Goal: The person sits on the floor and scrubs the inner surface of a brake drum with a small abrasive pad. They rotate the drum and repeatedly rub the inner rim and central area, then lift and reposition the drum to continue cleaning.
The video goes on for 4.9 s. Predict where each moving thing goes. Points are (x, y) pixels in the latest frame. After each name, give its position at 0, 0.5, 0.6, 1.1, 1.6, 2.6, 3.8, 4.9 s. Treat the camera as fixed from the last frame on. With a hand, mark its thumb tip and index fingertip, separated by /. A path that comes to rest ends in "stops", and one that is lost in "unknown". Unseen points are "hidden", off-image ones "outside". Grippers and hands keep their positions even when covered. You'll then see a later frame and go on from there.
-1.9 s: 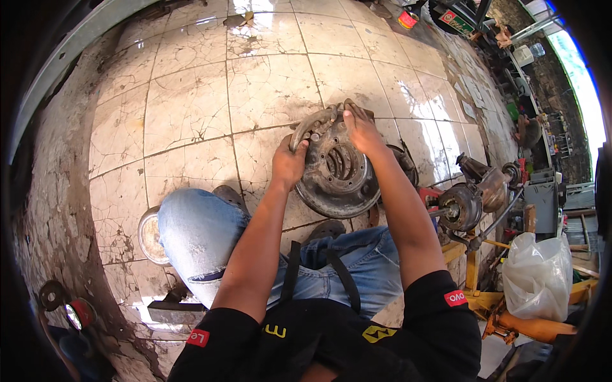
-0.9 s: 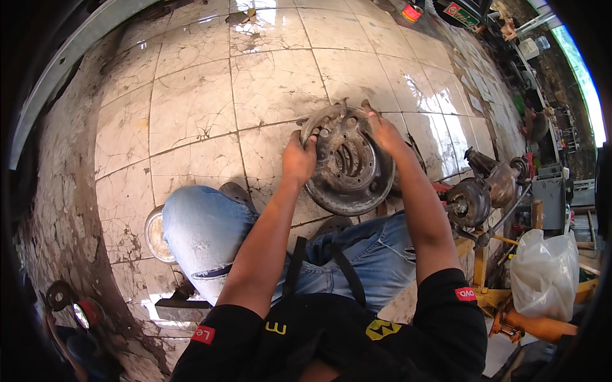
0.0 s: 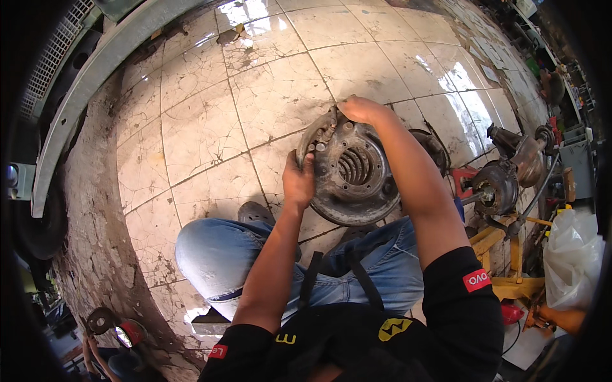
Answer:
small brown abrasive pad: (346, 101) (350, 101) (351, 100) (352, 103) (352, 106) (350, 101) (351, 105) (383, 109)
right hand: (340, 109)/(344, 109) (341, 105)/(349, 107) (343, 100)/(356, 103) (353, 106)/(351, 103) (342, 122)/(343, 107) (351, 93)/(358, 109) (351, 103)/(354, 109) (375, 107)/(379, 114)

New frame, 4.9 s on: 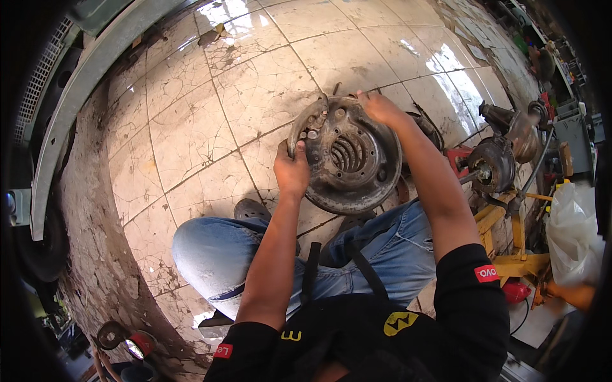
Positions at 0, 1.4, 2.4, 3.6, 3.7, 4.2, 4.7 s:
small brown abrasive pad: (368, 94) (378, 100) (383, 118) (383, 108) (385, 108) (395, 118) (401, 137)
left hand: (299, 142)/(294, 142) (291, 141)/(281, 138) (288, 142)/(282, 142) (293, 141)/(287, 140) (292, 141)/(287, 140) (292, 140)/(286, 139) (288, 146)/(283, 142)
right hand: (359, 93)/(365, 100) (385, 96)/(385, 97) (383, 115)/(378, 112) (386, 111)/(382, 111) (390, 113)/(384, 112) (401, 120)/(401, 131) (401, 137)/(399, 140)

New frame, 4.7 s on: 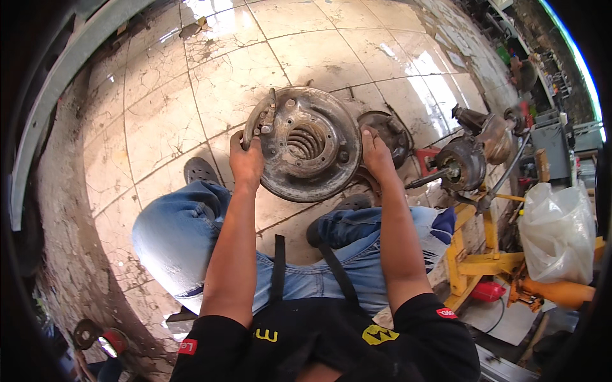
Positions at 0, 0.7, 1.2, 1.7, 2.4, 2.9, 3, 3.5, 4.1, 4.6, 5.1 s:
small brown abrasive pad: (367, 132) (363, 129) (364, 126) (365, 120) (364, 133) (367, 135) (368, 117) (369, 134) (363, 133) stops
left hand: (253, 137)/(249, 134) (258, 140)/(258, 131) (268, 135)/(265, 134) (270, 134)/(265, 131) (268, 134)/(264, 130) stops

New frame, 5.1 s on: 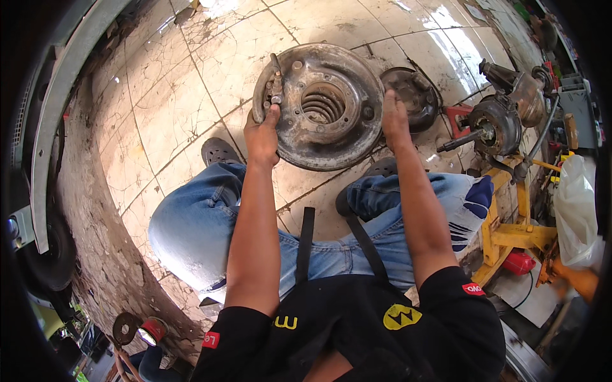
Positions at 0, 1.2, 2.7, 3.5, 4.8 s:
small brown abrasive pad: (390, 94) (393, 93) (384, 83) (387, 85) (394, 90)

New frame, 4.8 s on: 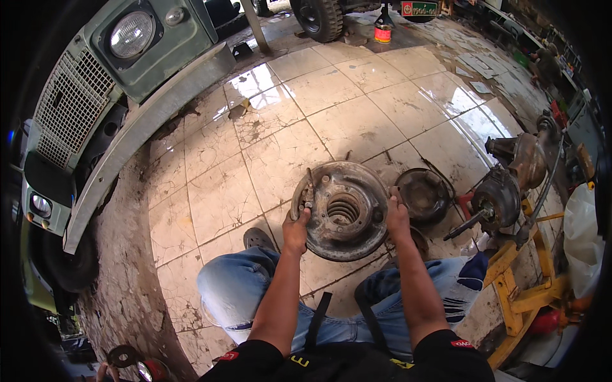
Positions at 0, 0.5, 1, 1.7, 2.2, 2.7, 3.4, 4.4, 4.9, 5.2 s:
small brown abrasive pad: (395, 193) (394, 197) (392, 200) (390, 202) (387, 182) (387, 184) (389, 194) (386, 191) (406, 193) (387, 196)
right hand: (389, 197)/(389, 191) (389, 198)/(388, 206) (391, 198)/(386, 205) (389, 196)/(386, 203) (383, 195)/(383, 195) (385, 193)/(383, 202) (388, 196)/(386, 202) (385, 203)/(384, 206) (401, 195)/(397, 201) (380, 197)/(386, 194)

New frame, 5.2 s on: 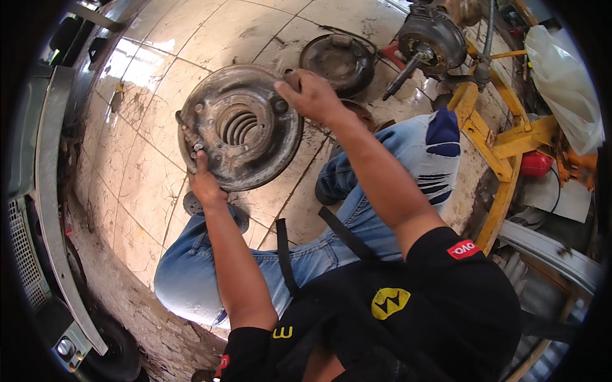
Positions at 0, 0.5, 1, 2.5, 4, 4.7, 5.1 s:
right hand: (282, 84)/(290, 77) (278, 88)/(280, 74) (293, 83)/(291, 79) (297, 92)/(294, 78) (302, 87)/(299, 84) (305, 78)/(307, 86) (284, 86)/(294, 72)

